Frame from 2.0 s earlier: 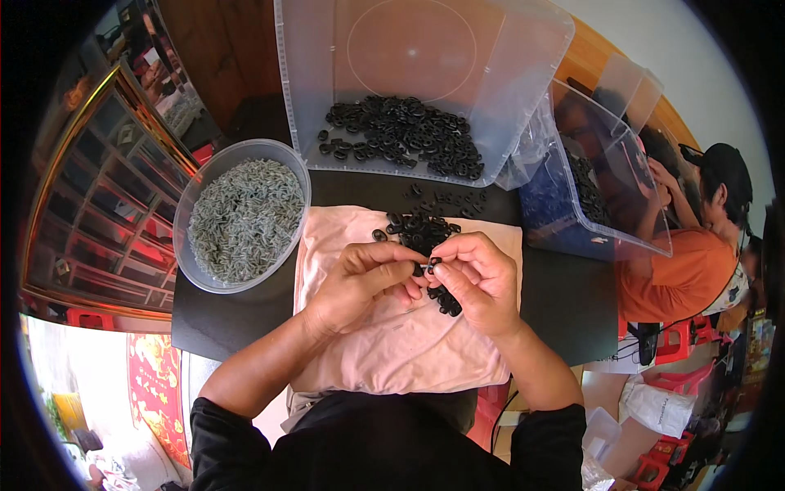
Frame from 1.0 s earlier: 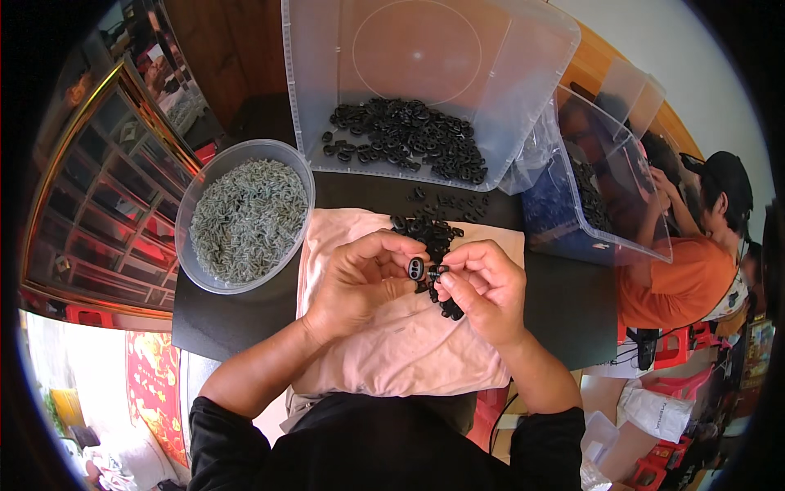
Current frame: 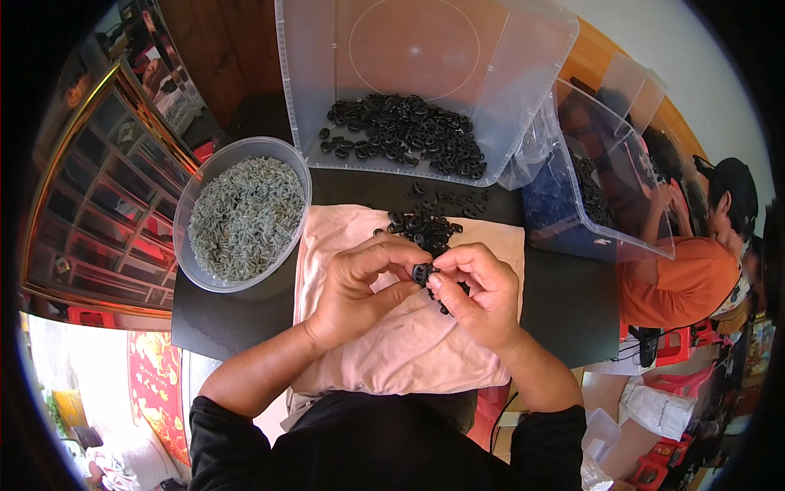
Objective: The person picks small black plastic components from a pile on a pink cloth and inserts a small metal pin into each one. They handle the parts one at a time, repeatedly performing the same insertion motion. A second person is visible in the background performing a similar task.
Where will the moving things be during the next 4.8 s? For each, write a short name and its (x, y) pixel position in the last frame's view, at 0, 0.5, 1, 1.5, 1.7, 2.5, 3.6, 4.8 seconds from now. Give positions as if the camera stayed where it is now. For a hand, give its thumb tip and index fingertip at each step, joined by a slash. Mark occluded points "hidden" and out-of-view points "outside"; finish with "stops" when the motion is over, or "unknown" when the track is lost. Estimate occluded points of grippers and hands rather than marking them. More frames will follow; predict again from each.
black oval plastic shell: (421, 274) (424, 280) (427, 310) (419, 312) (425, 299) hidden hidden hidden
small black plastic insert: (433, 273) (436, 280) (438, 308) hidden hidden hidden hidden hidden
small black plastic insert: hidden hidden hidden hidden hidden hidden (423, 257) (411, 276)
left hand: (417, 287)/(428, 260) (418, 295)/(422, 246) (419, 319)/(429, 241) (417, 317)/(431, 262) (419, 305)/(436, 253) (348, 311)/(352, 305) (385, 292)/(380, 288) (403, 276)/(405, 280)
right hand: (436, 278)/(441, 265) (437, 291)/(432, 261) (435, 322)/(420, 296) (423, 318)/(420, 302) (434, 300)/(429, 291) (466, 252)/(460, 245) (428, 258)/(419, 250) (417, 274)/(414, 267)

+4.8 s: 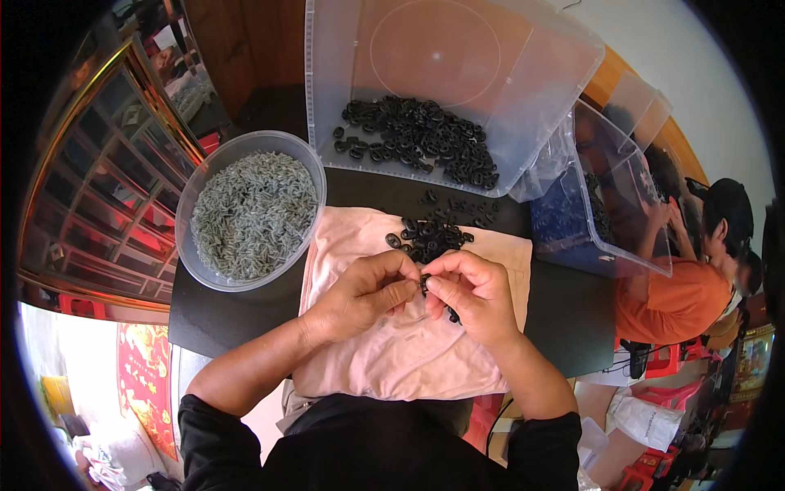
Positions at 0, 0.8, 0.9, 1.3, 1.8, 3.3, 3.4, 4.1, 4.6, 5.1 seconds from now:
small black plastic insert: (424, 284) (421, 286) (420, 286) (423, 268) (449, 258) (448, 269) (447, 270) (440, 278) (438, 274) (434, 287)
small metal spring pin: hidden hidden hidden (417, 269) (439, 257) (436, 268) (434, 269) (433, 279) hidden hidden
black oval plastic shell: (392, 241) (392, 241) (392, 241) (392, 241) (392, 241) (412, 264) (411, 261) (423, 275) (426, 274) (425, 281)
left hand: (417, 283)/(418, 287) (411, 289)/(412, 287) (410, 289)/(411, 287) (404, 276)/(413, 262) (282, 225)/(283, 219) (407, 263)/(416, 257) (403, 260)/(414, 257) (417, 274)/(426, 271) (417, 277)/(429, 267) (415, 283)/(427, 277)
right hand: (431, 281)/(428, 275) (431, 287)/(429, 282) (432, 286)/(429, 282) (431, 273)/(430, 269) (457, 256)/(455, 252) (454, 272)/(455, 264) (454, 273)/(454, 265) (449, 282)/(452, 276) (443, 281)/(445, 273) (432, 297)/(431, 267)

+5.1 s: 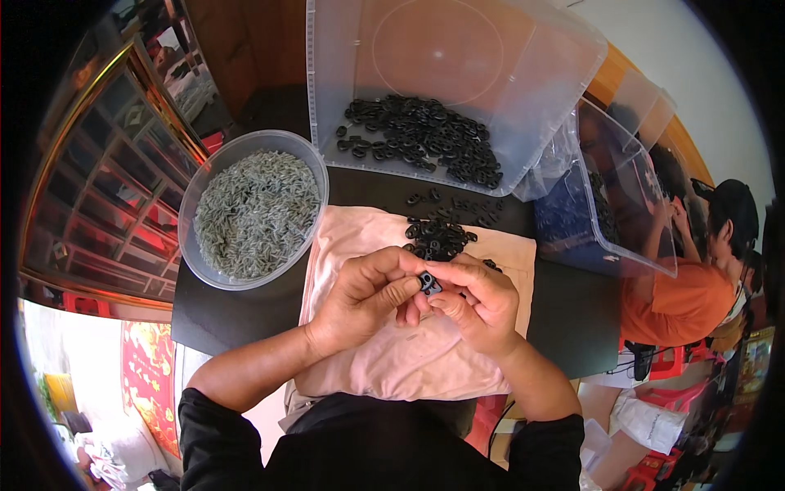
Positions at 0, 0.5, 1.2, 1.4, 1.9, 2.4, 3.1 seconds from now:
left hand: (416, 283)/(429, 277) (417, 290)/(430, 287) (419, 276)/(425, 283) (420, 274)/(423, 286) (418, 278)/(422, 287) (421, 290)/(413, 304) (423, 291)/(414, 304)
right hand: (433, 297)/(431, 267) (431, 302)/(428, 279) (443, 281)/(444, 270) (441, 283)/(441, 270) (437, 292)/(436, 265) (431, 302)/(425, 280) (425, 304)/(428, 280)

